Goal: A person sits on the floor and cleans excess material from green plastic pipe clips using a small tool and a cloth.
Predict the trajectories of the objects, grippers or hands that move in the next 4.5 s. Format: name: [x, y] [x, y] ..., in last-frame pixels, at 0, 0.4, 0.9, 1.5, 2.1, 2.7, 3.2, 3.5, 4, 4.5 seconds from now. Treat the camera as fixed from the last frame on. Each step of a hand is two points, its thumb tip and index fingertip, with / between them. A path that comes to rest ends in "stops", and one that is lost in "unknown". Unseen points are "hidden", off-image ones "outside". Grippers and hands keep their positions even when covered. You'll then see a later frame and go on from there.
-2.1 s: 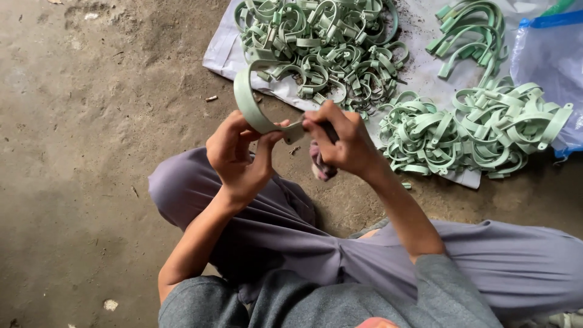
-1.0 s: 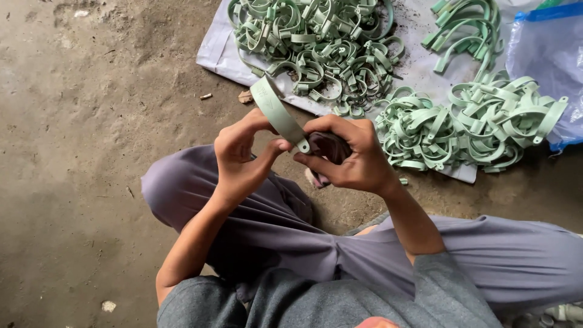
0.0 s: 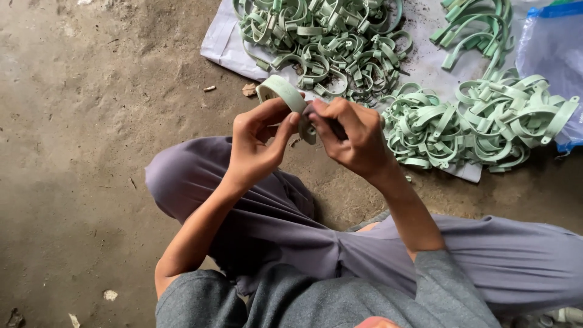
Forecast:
green plastic pipe clip: [285, 96] [274, 94] [289, 99] [298, 122] [300, 116] [306, 111] [307, 106] [314, 110] [314, 106] [295, 124]
maroon cloth rag: [328, 126] [340, 133] [338, 123] [344, 121] [351, 100] [370, 98] [327, 131] [321, 143] [374, 103] [376, 115]
left hand: [298, 115]/[303, 101] [271, 108]/[277, 88] [283, 103]/[284, 116] [287, 114]/[299, 112] [284, 115]/[288, 116] [283, 119]/[288, 116] [287, 136]/[288, 135] [306, 146]/[305, 148] [307, 138]/[305, 139] [267, 121]/[274, 117]
right hand: [311, 117]/[319, 117] [332, 124]/[326, 87] [315, 120]/[315, 109] [343, 95]/[338, 83] [341, 94]/[348, 96] [365, 80]/[371, 84] [309, 124]/[317, 119] [312, 124]/[309, 118] [317, 98]/[320, 95] [363, 135]/[354, 94]

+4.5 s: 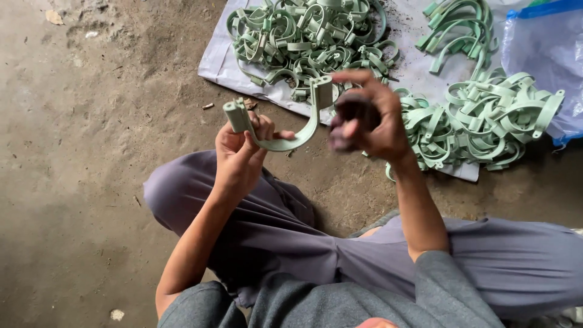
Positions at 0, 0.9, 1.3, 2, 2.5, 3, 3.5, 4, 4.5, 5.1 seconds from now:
green plastic pipe clip: [279, 132] [264, 117] [269, 127] [290, 123] [290, 124] [355, 106] [535, 63] [544, 81] [560, 95] hidden
maroon cloth rag: [352, 118] [325, 146] [329, 135] [343, 112] [356, 100] [371, 149] outside outside outside outside
left hand: [251, 131]/[259, 127] [286, 145]/[284, 138] [285, 144]/[287, 146] [269, 134]/[282, 148] [274, 140]/[290, 146] [330, 135]/[339, 139] [517, 60]/[525, 63] [566, 103]/[563, 113] [548, 117]/[538, 117] [507, 125]/[528, 108]
right hand: [339, 137]/[331, 101] [299, 134]/[312, 107] [308, 110]/[319, 110] [340, 95]/[346, 98] [341, 84]/[347, 86] [382, 78]/[392, 98] outside outside outside outside

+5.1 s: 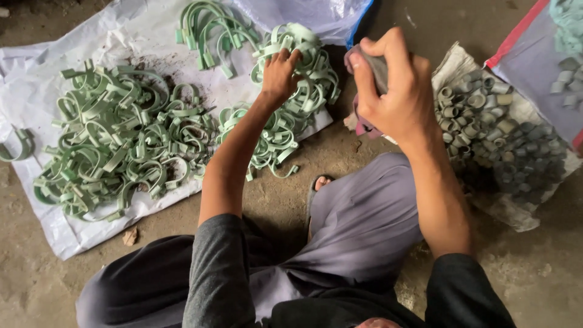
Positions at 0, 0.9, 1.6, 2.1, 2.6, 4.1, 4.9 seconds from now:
green plastic pipe clip: hidden hidden [342, 7] [342, 7] [342, 7] [342, 7] [313, 30]
maroon cloth rag: [367, 89] [373, 103] hidden hidden [336, 108] [459, 74] [445, 79]
green plastic pipe clip: hidden hidden hidden [168, 168] [151, 140] [495, 8] [475, 18]
left hand: [302, 77]/[299, 58] [241, 86]/[236, 90] [151, 186]/[150, 173] [174, 181]/[174, 175] [136, 153]/[145, 155] [329, 25]/[334, 8] [308, 14]/[321, 19]
right hand: [356, 56]/[373, 58] [400, 24]/[405, 31] unknown

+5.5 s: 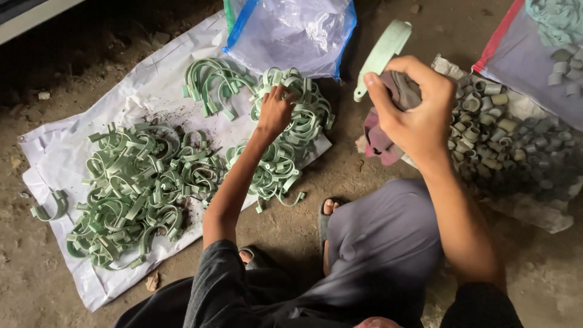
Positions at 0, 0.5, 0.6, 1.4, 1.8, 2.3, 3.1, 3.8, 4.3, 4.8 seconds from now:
maroon cloth rag: [387, 117] [358, 142] [346, 156] [214, 262] [239, 208] [270, 174] [298, 169] [300, 232] [280, 213] [263, 225]
green plastic pipe clip: [383, 55] [332, 87] [317, 95] [169, 247] [151, 244] [220, 201] [229, 211] [240, 201] [219, 207] [191, 230]
left hand: [294, 103]/[300, 94] [294, 121]/[302, 111] [307, 148]/[308, 111] [192, 276]/[194, 263] [186, 251]/[180, 244] [256, 219]/[239, 205] [260, 235]/[241, 226] [256, 215]/[259, 221] [235, 215]/[245, 208] [219, 234]/[216, 237]
right hand: [369, 74]/[385, 93] [331, 105]/[358, 115] [322, 110]/[349, 117] [218, 246]/[211, 211] [253, 184]/[239, 135] [271, 156]/[269, 142] [336, 119]/[325, 71] [299, 186]/[298, 220] [296, 158]/[272, 157] [287, 191]/[269, 193]

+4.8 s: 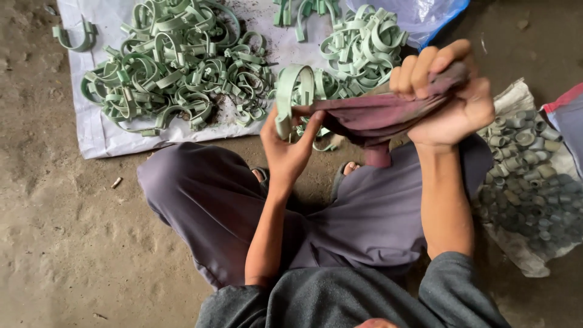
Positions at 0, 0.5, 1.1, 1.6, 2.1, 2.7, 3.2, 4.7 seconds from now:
maroon cloth rag: [387, 114] [319, 143] [313, 132] [316, 130] [298, 122] [308, 137] [316, 109] [322, 135]
green plastic pipe clip: [291, 95] [256, 75] [259, 84] [256, 72] [246, 78] [272, 93] [277, 81] [288, 82]
left hand: [318, 112]/[310, 114] [293, 115]/[277, 117] [289, 111]/[271, 123] [287, 126]/[263, 117] [290, 109]/[264, 115] [316, 119]/[288, 108] [296, 132]/[285, 104] [308, 123]/[306, 116]
right hand: [458, 79]/[437, 74] [351, 155]/[328, 95] [344, 125]/[354, 112] [336, 93]/[342, 85] [311, 112]/[306, 108] [320, 95]/[329, 91] [346, 69]/[350, 76] [314, 93]/[311, 97]

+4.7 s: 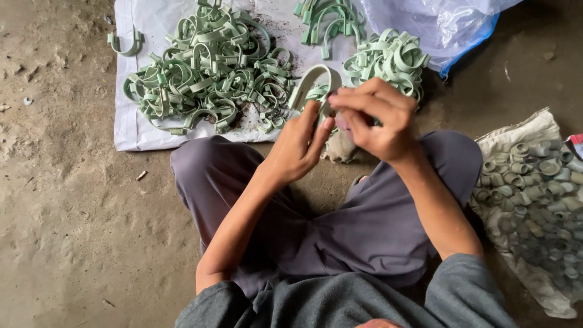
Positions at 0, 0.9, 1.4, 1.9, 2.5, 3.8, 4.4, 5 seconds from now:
maroon cloth rag: [343, 135] [334, 123] [331, 136] [351, 127] [332, 136] [344, 134] [348, 134] [355, 126]
green plastic pipe clip: [314, 86] [315, 83] [320, 82] [347, 95] [327, 84] [332, 89] [335, 92] [342, 92]
left hand: [330, 123]/[329, 118] [319, 112]/[323, 117] [322, 117]/[322, 122] [332, 129]/[333, 138] [314, 109]/[323, 112] [326, 118]/[323, 129] [322, 124]/[321, 132] [322, 126]/[331, 133]
right hand: [339, 95]/[335, 99] [333, 93]/[339, 79] [333, 96]/[335, 96] [365, 75]/[368, 82] [322, 106]/[322, 107] [340, 88]/[337, 92] [348, 94]/[342, 104] [360, 85]/[361, 89]

